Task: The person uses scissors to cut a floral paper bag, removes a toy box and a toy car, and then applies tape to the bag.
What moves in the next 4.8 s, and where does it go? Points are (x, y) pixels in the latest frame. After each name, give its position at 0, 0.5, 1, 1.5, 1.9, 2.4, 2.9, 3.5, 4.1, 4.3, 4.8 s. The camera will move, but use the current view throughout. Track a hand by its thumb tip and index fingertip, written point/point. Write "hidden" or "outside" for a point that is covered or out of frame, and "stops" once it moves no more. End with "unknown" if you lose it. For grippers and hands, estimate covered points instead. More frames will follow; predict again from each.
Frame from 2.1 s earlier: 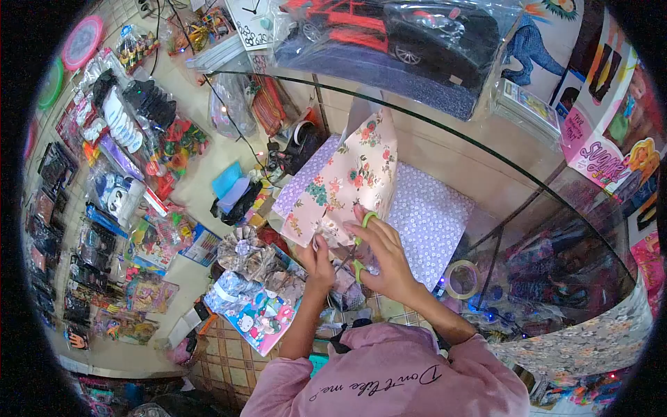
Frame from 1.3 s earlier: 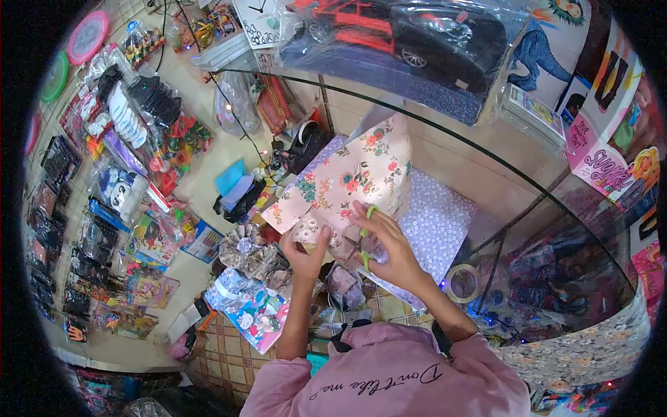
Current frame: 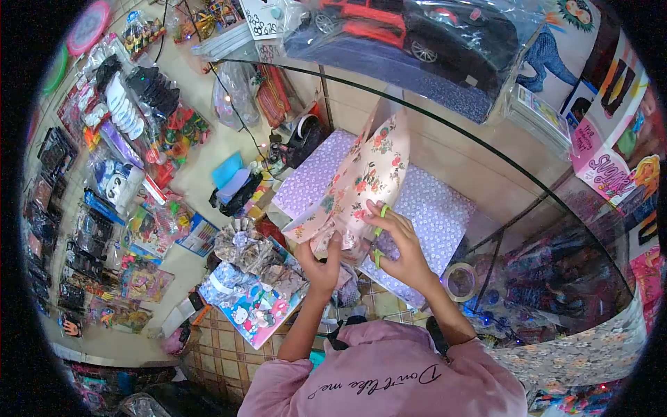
pink floral paper bag: (360, 188) (361, 190) (357, 192) (361, 181) (339, 186) (368, 202) (356, 195) (347, 185) (349, 190) (347, 187) (344, 185)
green-handled scissors: (376, 238) (376, 238) (378, 236) (419, 206) (386, 240) (445, 233) (448, 255) (435, 244) (445, 240) (463, 227) (412, 194)
left hand: (335, 238)/(319, 226) (340, 238)/(319, 221) (331, 253)/(317, 231) (400, 270)/(376, 231) (370, 259)/(318, 217) (358, 210)/(375, 158) (363, 178)/(368, 166) (367, 171)/(370, 159) (367, 171)/(370, 163) (356, 173)/(365, 161) (355, 269)/(325, 197)
right hand: (377, 256)/(368, 219) (377, 256)/(368, 219) (373, 252)/(370, 218) (398, 218)/(404, 190) (362, 252)/(373, 207) (426, 250)/(434, 216) (433, 284)/(445, 230) (431, 276)/(453, 232) (439, 268)/(456, 228) (450, 244)/(463, 213) (386, 230)/(401, 202)

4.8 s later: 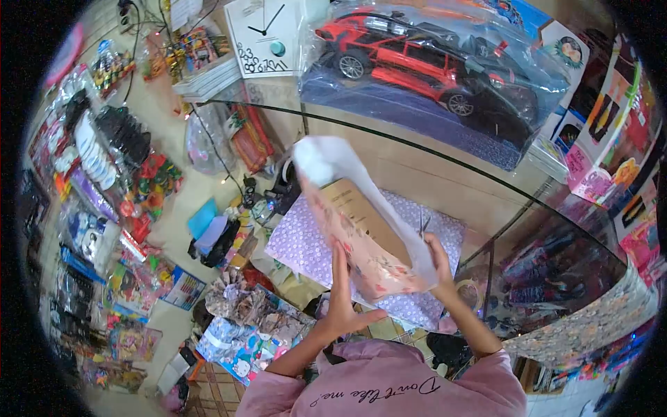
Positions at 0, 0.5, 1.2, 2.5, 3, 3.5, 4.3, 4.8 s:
pink floral paper bag: (360, 231) (357, 226) (360, 235) (371, 244) (373, 272) (374, 273) (375, 270) (380, 265)
green-handled scissors: (425, 229) (339, 303) (451, 207) (466, 196) (460, 219) (470, 239) (476, 257) (472, 248)
left hand: (388, 310)/(342, 246) (277, 222)/(280, 203) (293, 207)/(281, 192) (288, 203)/(261, 179) (425, 241)/(415, 219) (426, 243)/(418, 221) (429, 234)/(420, 223) (429, 236)/(419, 224)
right hand: (406, 267)/(414, 238) (337, 321)/(339, 279) (427, 211)/(441, 177) (448, 209)/(447, 193) (440, 238)/(440, 218) (447, 253)/(450, 233) (484, 276)/(471, 237) (488, 271)/(464, 242)

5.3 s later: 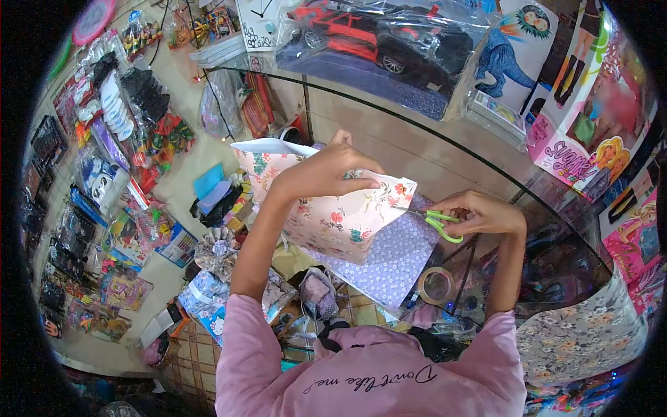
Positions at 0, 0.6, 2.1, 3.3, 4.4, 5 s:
pink floral paper bag: (328, 211) (327, 211) (281, 190) (282, 168) (238, 191) (231, 238)
green-handled scissors: (429, 217) (422, 215) (391, 201) (355, 153) (307, 187) (289, 204)
left hand: (378, 191)/(377, 180) (376, 193)/(375, 183) (355, 194)/(344, 168) (332, 219)/(331, 198) (268, 220)/(248, 200) (224, 200)/(210, 173)
right hand: (444, 236)/(424, 211) (442, 235)/(419, 211) (408, 214)/(397, 206) (367, 171)/(356, 150) (287, 199)/(299, 175) (276, 225)/(277, 198)

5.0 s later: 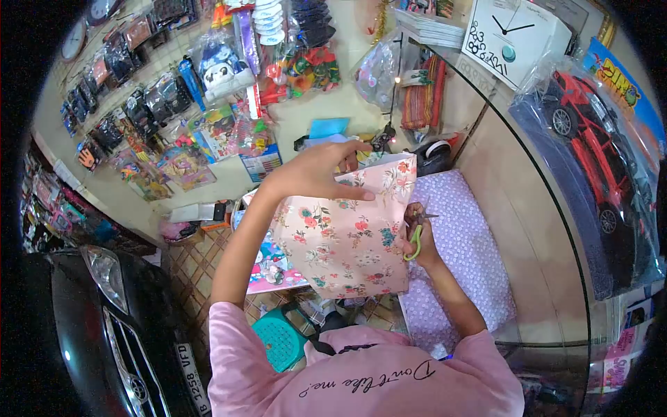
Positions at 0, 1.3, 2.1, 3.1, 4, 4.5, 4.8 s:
pink floral paper bag: (344, 229) (317, 208) (319, 201) (337, 181) (469, 238) (480, 253) (490, 247)
green-handled scissors: (417, 231) (374, 196) (374, 193) (405, 202) (484, 310) (489, 317) (501, 307)
left hand: (367, 198)/(363, 153) (293, 139)/(281, 121) (315, 231)/(268, 213) (322, 224)/(283, 189) (426, 245)/(434, 214) (447, 242)/(455, 219) (456, 240)/(465, 213)
right hand: (393, 243)/(409, 215) (359, 201)/(361, 182) (363, 189)/(363, 178) (382, 202)/(396, 175) (468, 290)/(504, 286) (481, 299)/(512, 298) (494, 293)/(525, 291)

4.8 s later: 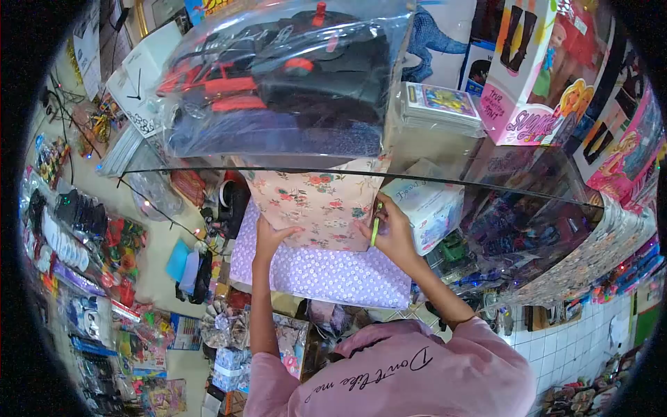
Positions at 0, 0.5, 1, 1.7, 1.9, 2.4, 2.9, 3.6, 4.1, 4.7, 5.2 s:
pink floral paper bag: (318, 205) (338, 206) (327, 204) (313, 219) (322, 220) (335, 222) (331, 220) (338, 224) stops
green-handled scissors: (375, 224) (421, 213) (428, 211) (424, 223) (434, 234) (440, 238) (440, 227) (451, 234) (457, 236) (445, 227) (443, 228)
left hand: (298, 231)/(282, 208) (355, 225)/(334, 165) (351, 186)/(336, 157) (350, 203)/(351, 197) (366, 203)/(366, 196) (389, 206)/(391, 200) (392, 207)/(390, 198) (401, 207)/(399, 196) (395, 211)/(418, 216) (397, 204)/(418, 205) (394, 207)/(411, 189)
right hand: (357, 226)/(376, 191) (395, 222)/(406, 173) (410, 227)/(426, 178) (430, 252)/(431, 207) (442, 267)/(442, 218) (451, 265)/(445, 222) (456, 253)/(445, 217) (466, 262)/(455, 226) (469, 267)/(463, 226) (459, 261)/(449, 217) (458, 264)/(449, 220)

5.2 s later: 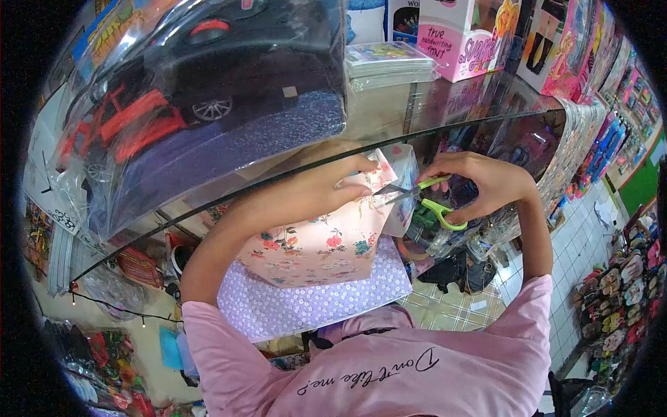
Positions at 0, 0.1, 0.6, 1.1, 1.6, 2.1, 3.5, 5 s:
green-handled scissors: (420, 194) (420, 194) (405, 198) (409, 196) (404, 195) (402, 197) (399, 205) (425, 198)
left hand: (362, 194)/(370, 169) (364, 191)/(375, 169) (364, 183)/(384, 161) (359, 191)/(370, 153) (350, 188)/(346, 182) (352, 191)/(347, 181) (353, 195)/(349, 185) (345, 192)/(343, 179)
right hand: (453, 223)/(422, 183) (453, 221)/(423, 182) (431, 218)/(405, 186) (434, 206)/(415, 187) (430, 206)/(408, 184) (431, 209)/(408, 186) (422, 215)/(413, 176) (447, 207)/(443, 178)

